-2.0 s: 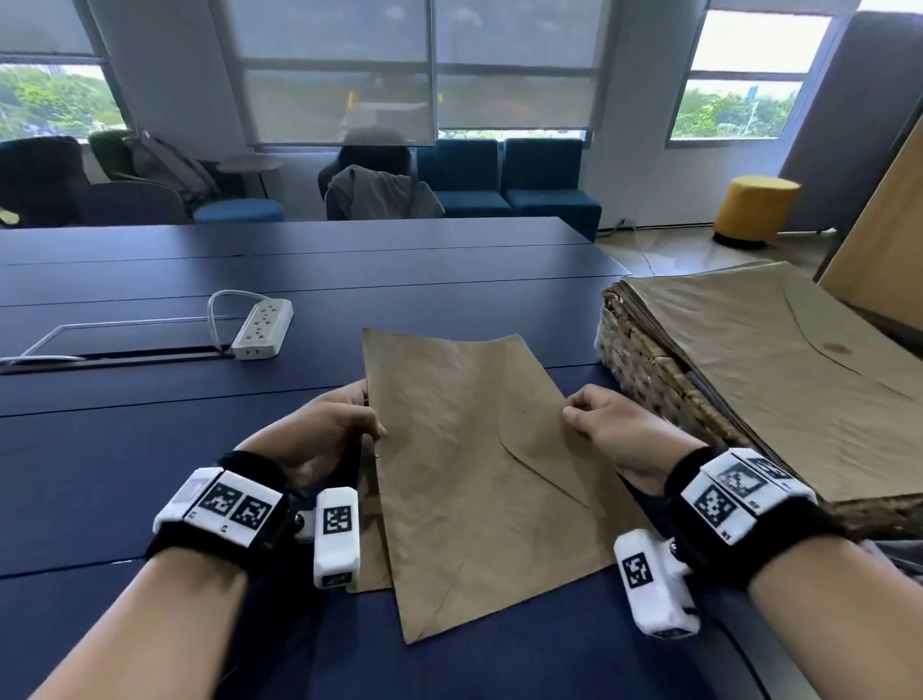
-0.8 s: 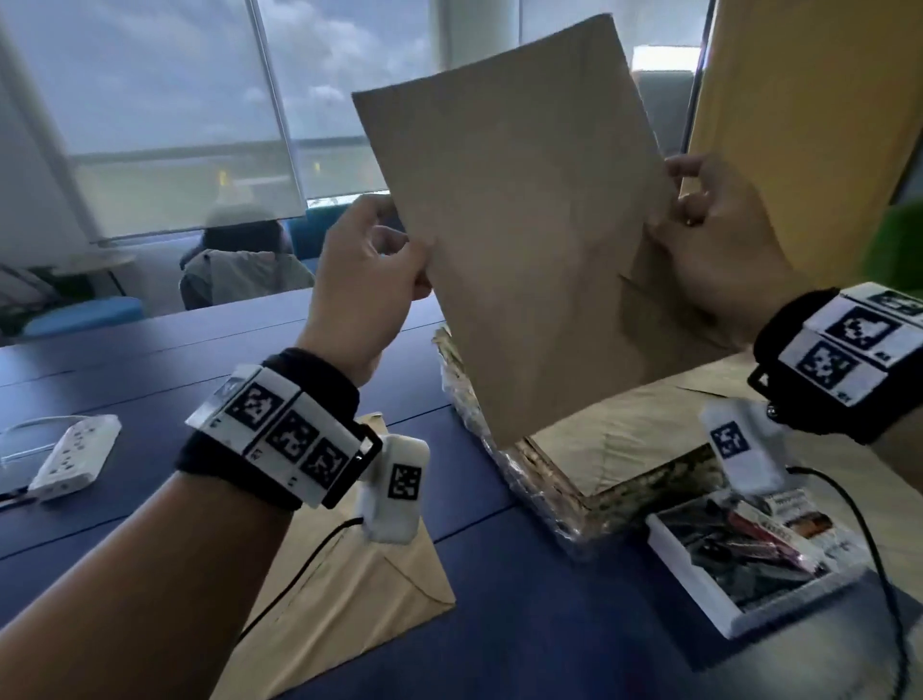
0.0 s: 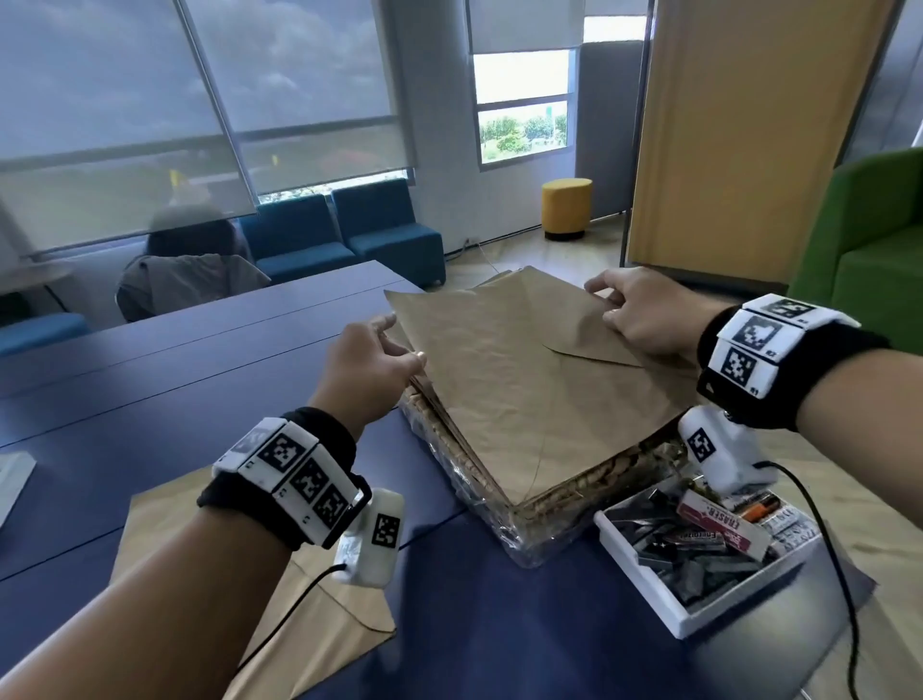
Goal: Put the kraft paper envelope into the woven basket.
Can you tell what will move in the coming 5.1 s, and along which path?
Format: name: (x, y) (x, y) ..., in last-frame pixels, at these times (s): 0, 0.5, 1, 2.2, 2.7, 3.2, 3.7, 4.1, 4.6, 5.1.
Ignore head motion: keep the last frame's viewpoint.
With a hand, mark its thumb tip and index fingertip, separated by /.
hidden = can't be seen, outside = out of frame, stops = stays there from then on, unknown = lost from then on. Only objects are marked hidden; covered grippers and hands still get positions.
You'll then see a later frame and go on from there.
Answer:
kraft paper envelope: (245, 577) (245, 577) (245, 577) (241, 587) (236, 597) (228, 603) (217, 528) (152, 354) (354, 195) (530, 343)
left hand: (424, 358)/(393, 317) (424, 377)/(403, 364) (386, 357)/(371, 324) (136, 546)/(121, 558) (127, 553)/(116, 554) (133, 548)/(118, 557) (116, 555)/(103, 562) (31, 412)/(63, 410) (238, 264)/(264, 267) (433, 351)/(420, 328)
right hand: (610, 316)/(585, 294) (600, 348)/(589, 346) (540, 311)/(538, 267) (338, 505)/(348, 506) (331, 493)/(344, 479) (321, 523)/(309, 523) (317, 473)/(301, 462) (268, 365)/(272, 329) (514, 200)/(519, 125) (598, 284)/(591, 254)

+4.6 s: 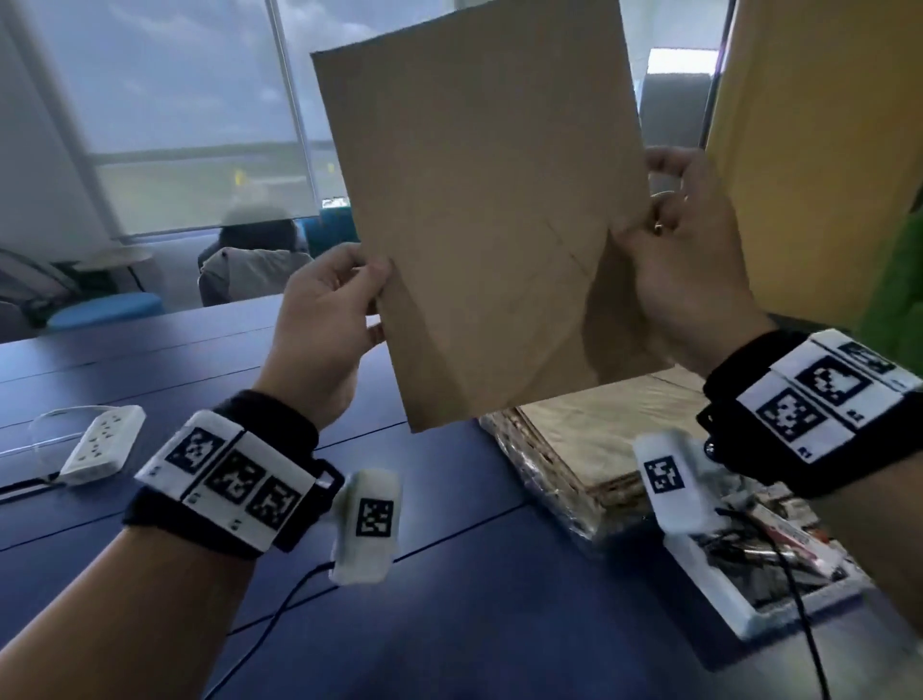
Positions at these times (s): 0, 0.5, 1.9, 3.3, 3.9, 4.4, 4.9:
kraft paper envelope: (498, 209) (613, 353) (596, 380) (443, 373) (444, 385) stops
woven basket of envelopes: (598, 462) (598, 462) (603, 443) (458, 429) stops
white tray of batteries and stationery: (764, 560) (764, 560) (764, 560) (764, 560) (764, 560) (764, 560) (726, 549)
left hand: (384, 259)/(403, 263) (523, 351)/(508, 330) (527, 379)/(509, 381) (375, 365)/(358, 377) (664, 443)/(649, 401) (813, 648)/(716, 471) (708, 615)/(665, 510)
right hand: (623, 224)/(637, 160) (676, 306)/(670, 277) (664, 358)/(688, 381) (533, 351)/(554, 369) (671, 431)/(655, 402) (888, 626)/(736, 483) (792, 601)/(717, 496)

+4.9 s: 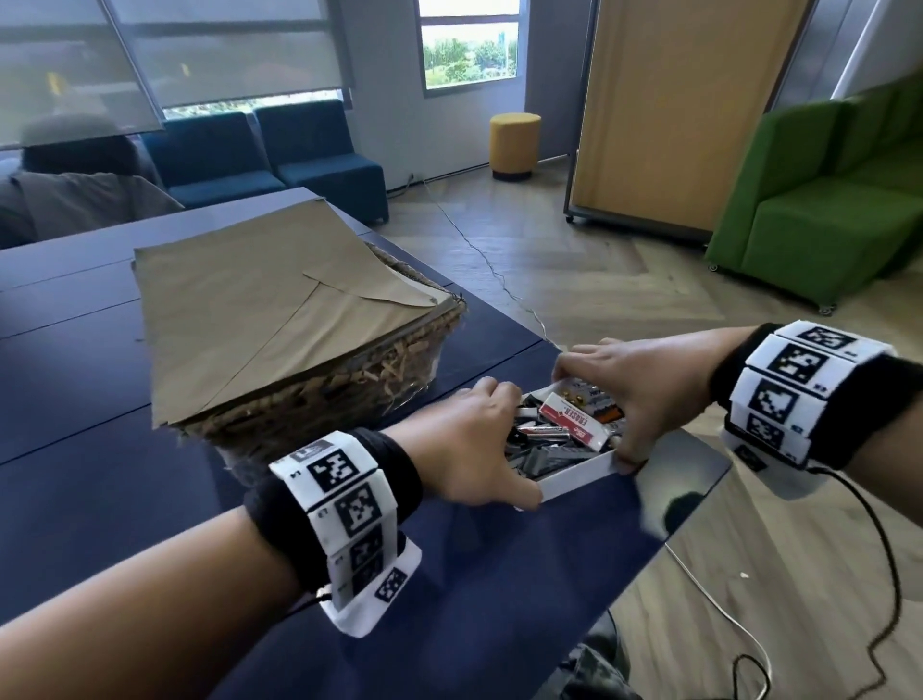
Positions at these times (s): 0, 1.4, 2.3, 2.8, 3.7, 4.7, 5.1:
kraft paper envelope: (281, 306) (281, 306) (281, 306) (281, 306) (281, 306) (268, 287) (271, 282)
woven basket of envelopes: (306, 369) (306, 369) (306, 369) (306, 369) (306, 369) (295, 318) (297, 315)
white tray of batteries and stationery: (565, 437) (262, 252) (278, 270) (279, 267) (279, 267) (278, 260) (280, 256)
left hand: (541, 500)/(514, 411) (217, 289)/(216, 181) (244, 314)/(221, 283) (243, 314)/(211, 279) (232, 321)/(209, 281) (177, 301)/(155, 339) (177, 298)/(175, 354)
right hand: (613, 473)/(560, 390) (262, 304)/(286, 240) (213, 244)/(300, 243) (389, 250)/(403, 270) (384, 256)/(404, 278) (395, 260)/(409, 275) (397, 261)/(408, 279)

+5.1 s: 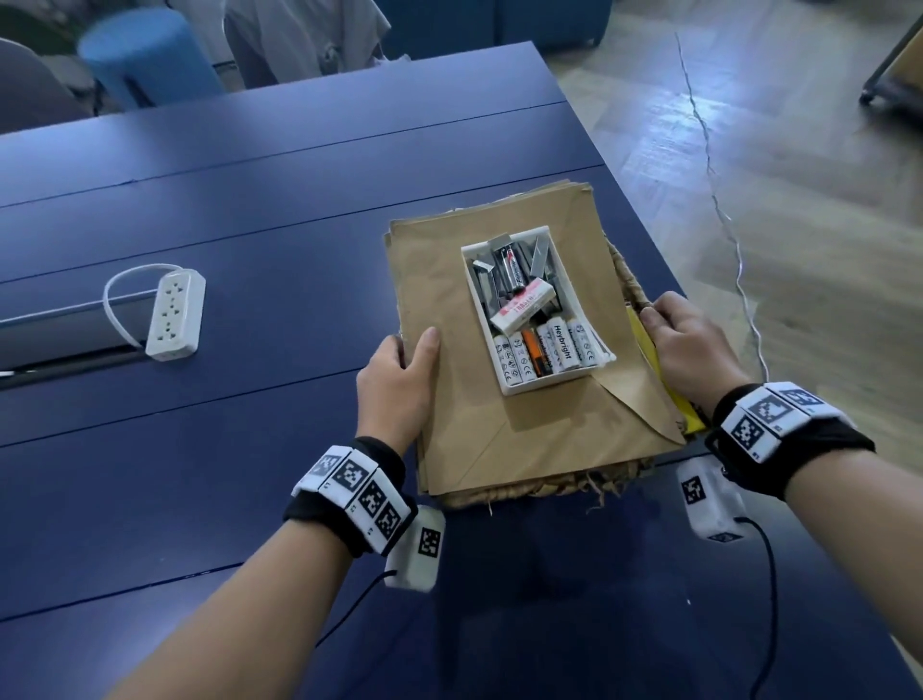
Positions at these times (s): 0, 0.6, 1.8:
kraft paper envelope: (519, 339) (428, 191) (291, 289)
woven basket of envelopes: (531, 372) (472, 245) (336, 325)
white tray of batteries and stationery: (534, 309) (438, 107) (289, 256)
left hand: (430, 325)/(417, 368) (294, 140)/(309, 195) (204, 270)/(221, 305)
right hand: (645, 307)/(650, 334) (635, 127)/(632, 172) (421, 254)/(423, 277)

